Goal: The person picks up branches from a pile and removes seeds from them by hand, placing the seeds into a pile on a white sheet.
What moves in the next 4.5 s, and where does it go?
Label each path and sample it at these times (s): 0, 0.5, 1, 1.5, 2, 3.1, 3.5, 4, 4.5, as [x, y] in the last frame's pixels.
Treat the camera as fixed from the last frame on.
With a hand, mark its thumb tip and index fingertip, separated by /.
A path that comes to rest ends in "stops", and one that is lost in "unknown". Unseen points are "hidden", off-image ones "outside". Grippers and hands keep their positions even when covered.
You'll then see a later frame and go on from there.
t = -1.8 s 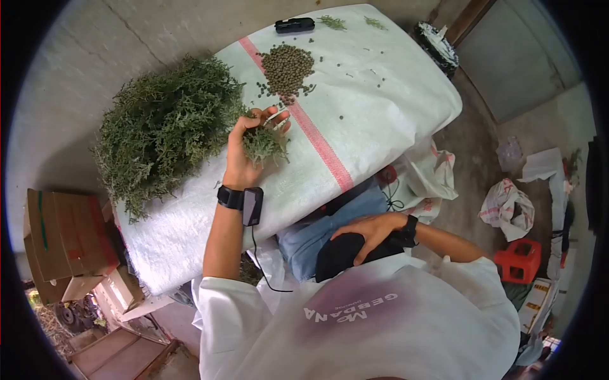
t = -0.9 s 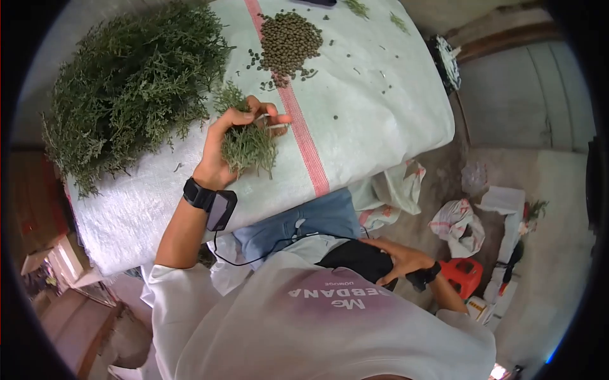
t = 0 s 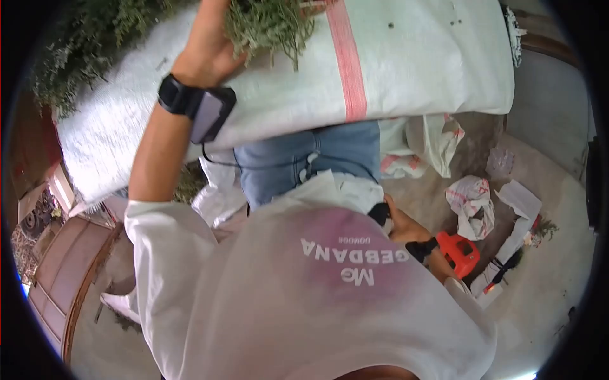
bunch of green cypress sprigs: [268, 24] [286, 4] outside outside outside outside outside [257, 8] [259, 6]
right hand: [379, 238]/[381, 187] outside outside outside outside outside outside outside outside

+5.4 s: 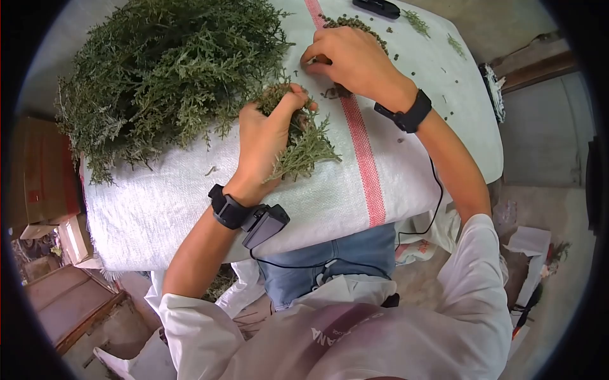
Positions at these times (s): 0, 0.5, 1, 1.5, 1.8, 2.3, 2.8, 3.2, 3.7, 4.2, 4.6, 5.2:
right hand: [316, 64]/[313, 51] [323, 83]/[308, 77] [321, 87]/[305, 78] [319, 90]/[306, 82] [320, 94]/[308, 84] [321, 95]/[309, 85] [319, 90]/[306, 81] stops

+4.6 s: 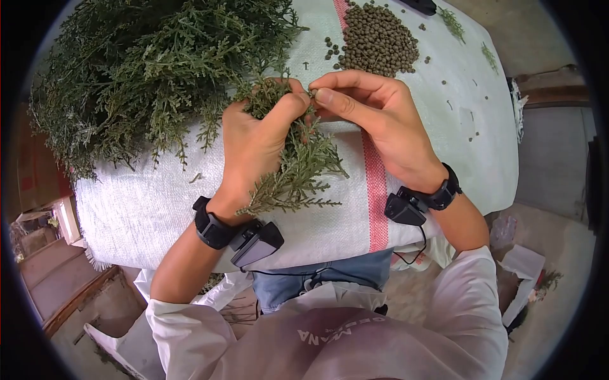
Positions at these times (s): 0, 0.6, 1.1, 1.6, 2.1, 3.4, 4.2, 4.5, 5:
bunch of green cypress sprigs: [300, 160] [299, 152] [305, 143] [304, 165] [300, 170] [299, 172] [297, 173] [296, 169] [302, 164]
green cypress sprigs with seeds: hidden hidden [399, 114] [385, 130] [400, 140] [368, 75] [397, 80] [392, 91] [374, 100]
small round brown seed: hidden hidden hidden hidden hidden hidden [340, 75] [337, 82] [322, 92]
left hand: [303, 95]/[302, 95] [304, 89]/[308, 95] [302, 87]/[315, 86] [331, 110]/[329, 103] [303, 87]/[315, 89] [318, 99]/[321, 102] [317, 103]/[321, 102] [307, 97]/[310, 96] [306, 100]/[307, 98]
right hand: [328, 97]/[312, 87] [331, 95]/[316, 84] [395, 47]/[359, 41] [346, 109]/[341, 93] [360, 113]/[339, 104] [358, 61]/[351, 55] [356, 78]/[348, 69] [350, 92]/[339, 70] [334, 101]/[322, 80]

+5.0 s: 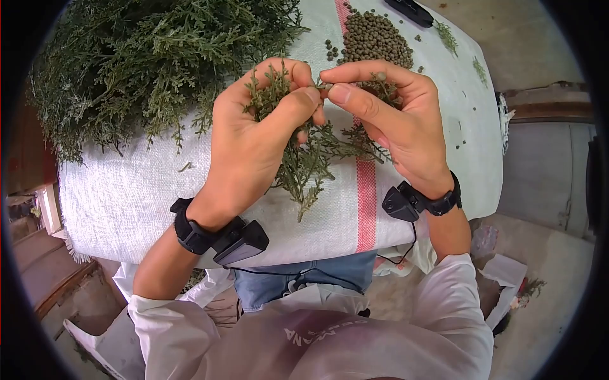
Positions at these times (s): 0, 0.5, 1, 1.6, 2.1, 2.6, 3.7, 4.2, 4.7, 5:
bunch of green cypress sprigs: [303, 154] [299, 157] [302, 157] [301, 157] [297, 157] [294, 157] [316, 176] [288, 153] [297, 184] [263, 166]
green cypress sprigs with seeds: [376, 98] [375, 99] [378, 98] [374, 97] [374, 95] [371, 112] [371, 126] [401, 98] [392, 111] [416, 101]
small round brown seed: [326, 86] [324, 89] [325, 91] [322, 89] [324, 87] [322, 61] hidden hidden hidden hidden
left hand: [312, 92]/[312, 91] [312, 96]/[312, 94] [316, 96]/[316, 94] [317, 93]/[315, 91] [321, 93]/[319, 94] [306, 62]/[310, 61] [312, 61]/[352, 68] [311, 80]/[321, 71] [341, 109]/[354, 108] [278, 63]/[286, 78]
right hand: [338, 95]/[328, 75] [337, 97]/[324, 80] [337, 99]/[328, 80] [338, 98]/[327, 85] [341, 92]/[329, 82] [342, 114]/[329, 72] [324, 156]/[327, 120] [369, 115]/[366, 62] [337, 145]/[345, 44] [370, 116]/[363, 45]

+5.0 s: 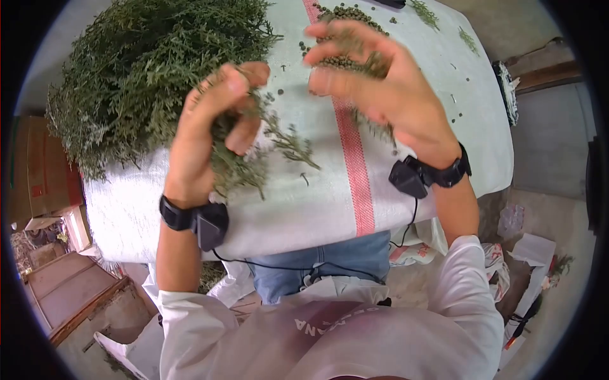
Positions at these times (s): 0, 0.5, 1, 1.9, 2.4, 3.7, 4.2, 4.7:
bunch of green cypress sprigs: [238, 157] [234, 168] [247, 161] [253, 151] [255, 150] [251, 141] [248, 144] [238, 143]
green cypress sprigs with seeds: [362, 76] [356, 61] [350, 48] [314, 83] [322, 86] [322, 84] [325, 83] [328, 93]
left hand: [235, 76]/[246, 85] [252, 88]/[254, 92] [259, 91]/[262, 88] [257, 88]/[253, 86] [259, 92]/[255, 89] [260, 87]/[260, 82] [262, 84]/[265, 81] [201, 52]/[255, 50]
right hand: [314, 99]/[306, 42] [287, 88]/[287, 77] [300, 69]/[303, 56] [272, 87]/[273, 79] [277, 95]/[276, 82] [279, 89]/[279, 84] [281, 86]/[280, 75] [289, 69]/[284, 47]

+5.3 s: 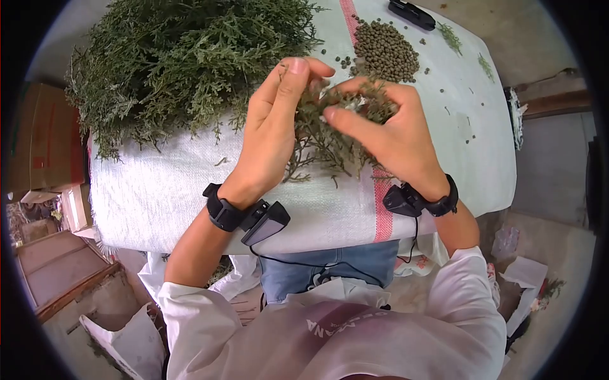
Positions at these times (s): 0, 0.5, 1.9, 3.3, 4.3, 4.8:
bunch of green cypress sprigs: [304, 142] [303, 141] [311, 152] [329, 164] stops
green cypress sprigs with seeds: [360, 128] [366, 115] [358, 133] [527, 295] [521, 314] [515, 311]
left hand: [297, 61]/[327, 74] [305, 73]/[313, 84] [310, 71]/[323, 76] [333, 100]/[339, 105] [334, 105]/[340, 106] [330, 97]/[340, 97]
right hand: [333, 115]/[334, 99] [347, 93]/[344, 82] [332, 112]/[324, 107] unknown

